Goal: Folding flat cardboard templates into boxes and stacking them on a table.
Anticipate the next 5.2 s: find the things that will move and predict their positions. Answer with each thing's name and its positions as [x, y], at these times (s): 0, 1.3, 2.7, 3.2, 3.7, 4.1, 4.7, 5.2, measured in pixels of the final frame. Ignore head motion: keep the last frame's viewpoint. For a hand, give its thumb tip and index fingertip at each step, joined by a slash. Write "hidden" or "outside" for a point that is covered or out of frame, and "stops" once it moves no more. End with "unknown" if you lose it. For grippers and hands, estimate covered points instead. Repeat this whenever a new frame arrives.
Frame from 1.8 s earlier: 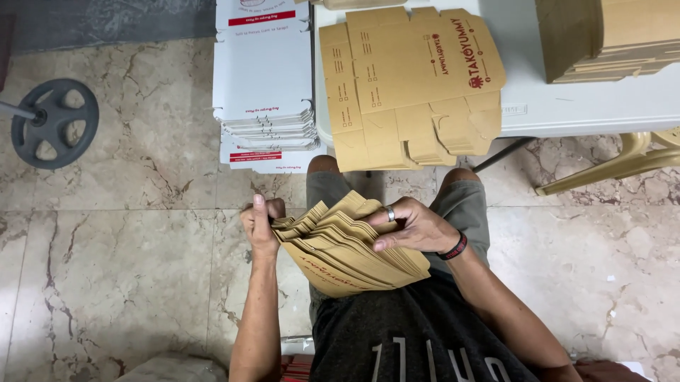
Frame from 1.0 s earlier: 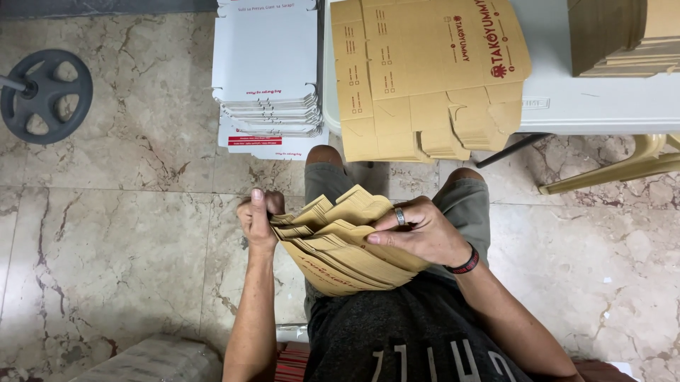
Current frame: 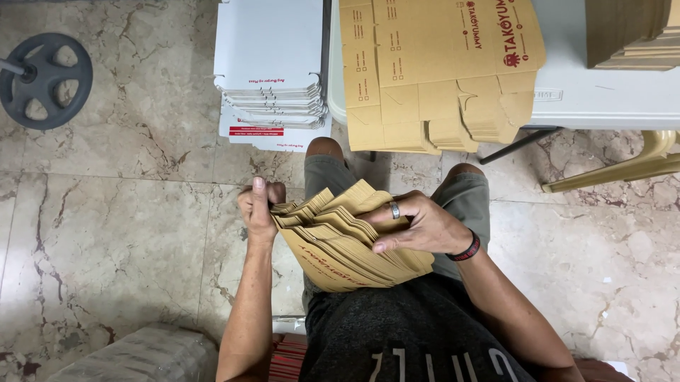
bundle of brown Takoyummy box templates: [351, 242] [343, 255] [348, 254] [346, 280] [308, 209] [495, 57] outside outside
small batch of brown Takoyummy box templates: hidden hidden hidden [335, 219] [436, 53] hidden hidden hidden
left hand: [256, 181]/[275, 214] [277, 217]/[304, 192] [312, 252]/[315, 210] [308, 290]/[316, 278] [188, 189]/[214, 179] outside outside outside
right hand: [371, 253]/[355, 224] [381, 242]/[372, 237] [378, 238]/[369, 221] [363, 246]/[379, 253] [475, 15]/[509, 16] outside/[670, 37] outside [522, 156]/[480, 152]

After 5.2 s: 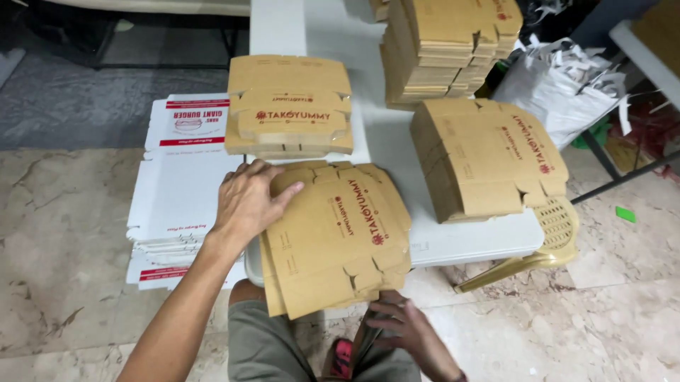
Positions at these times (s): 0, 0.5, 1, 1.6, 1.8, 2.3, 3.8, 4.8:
loose pile of brown Takoyummy box templates: [335, 236] [339, 242] [360, 264] [352, 162] [340, 178] [344, 190] stops
left hand: [299, 185]/[281, 169] [320, 198]/[306, 172] [322, 235]/[307, 200] [286, 207]/[275, 170] [286, 218]/[278, 190] [299, 219]/[253, 153] [296, 219]/[263, 166] [297, 215]/[268, 172]
right hand: [410, 301]/[381, 295] [371, 283]/[356, 269] [395, 290]/[395, 274] [391, 201]/[394, 172] [386, 199]/[388, 169] [382, 215]/[406, 166] [376, 149]/[379, 152] [413, 152]/[401, 120]

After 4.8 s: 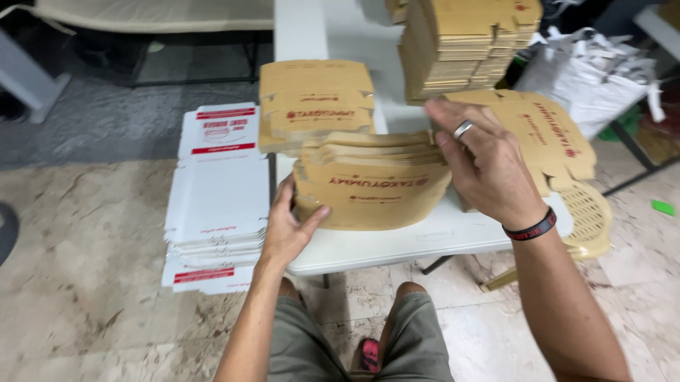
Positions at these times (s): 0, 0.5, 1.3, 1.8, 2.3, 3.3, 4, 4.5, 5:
loose pile of brown Takoyummy box templates: [372, 183] [370, 180] [368, 179] [372, 182] [370, 184] [316, 87] [316, 95] stops
left hand: [328, 206]/[299, 168] [331, 212]/[300, 168] [326, 216]/[291, 177] [318, 220]/[290, 182] [318, 225]/[289, 194] [275, 103]/[265, 104] [459, 195]/[435, 154] [509, 183]/[474, 150] [510, 179]/[471, 152]
right hand: [439, 137]/[427, 107] [439, 194]/[466, 152] [425, 199]/[436, 165] [429, 198]/[431, 173] [426, 207]/[428, 186] [365, 94]/[369, 107] [565, 93]/[583, 97] [553, 128]/[573, 123] [543, 132]/[570, 117]

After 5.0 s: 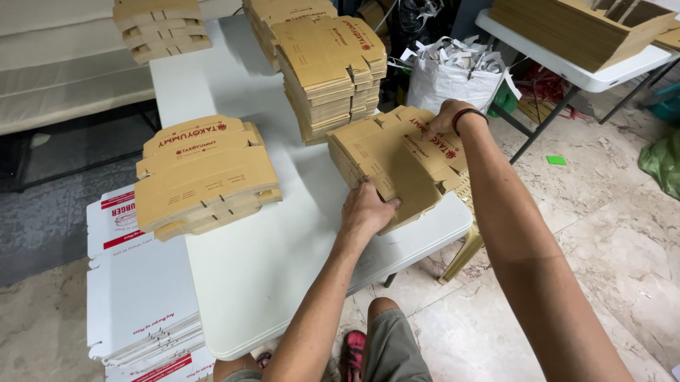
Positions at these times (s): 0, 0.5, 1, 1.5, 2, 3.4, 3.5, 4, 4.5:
thick bundle of brown Takoyummy box templates: [402, 159] [403, 157] [404, 144] [332, 234] [270, 259] [274, 263] [270, 278] [294, 353] outside
left hand: [399, 200]/[364, 181] [399, 201]/[364, 182] [396, 201]/[363, 181] [272, 272]/[185, 235] [226, 293]/[185, 253] [244, 297]/[223, 267] [235, 307]/[167, 273] [280, 373]/outside outside
right hand: [424, 142]/[442, 124] [425, 140]/[442, 122] [418, 115]/[428, 111] [340, 224]/[318, 198] [306, 245]/[291, 176] [246, 279]/[258, 247] [262, 282]/[267, 251] [315, 316]/[357, 334] [297, 364]/[291, 342]

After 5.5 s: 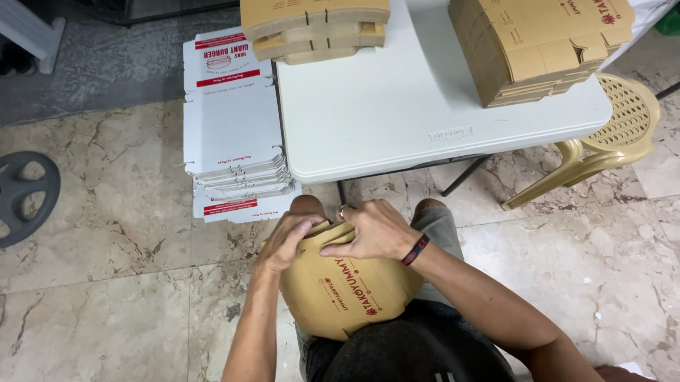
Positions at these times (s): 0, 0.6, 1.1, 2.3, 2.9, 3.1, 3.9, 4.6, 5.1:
left hand: [308, 226]/[326, 242] [282, 228]/[290, 255] [257, 238]/[275, 269] [252, 243]/[271, 274] [254, 238]/[270, 269] stops
right hand: [323, 258]/[343, 228] [362, 218]/[351, 201] [380, 280]/[371, 273] [372, 266]/[354, 243] [371, 280]/[350, 254] [372, 280]/[349, 253] [370, 281]/[348, 253] [363, 287]/[343, 256] [362, 267]/[341, 237]

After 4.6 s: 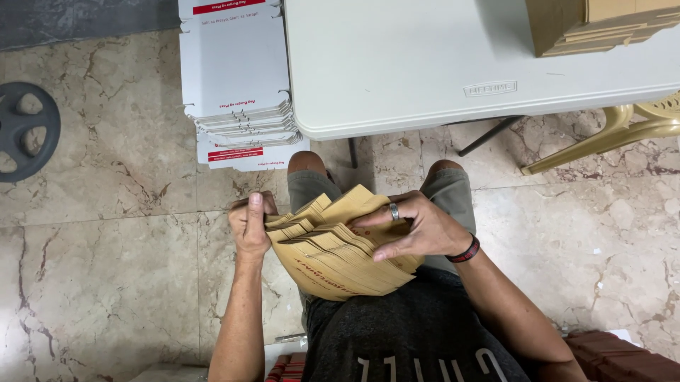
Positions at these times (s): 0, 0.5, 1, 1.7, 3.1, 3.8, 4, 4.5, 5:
right hand: [374, 262]/[355, 227] [374, 240]/[354, 206] [367, 264]/[348, 225] [372, 232]/[352, 203] [360, 271]/[350, 223] [367, 229]/[349, 219] [363, 252]/[347, 221] [361, 262]/[346, 214] [358, 270]/[337, 225]

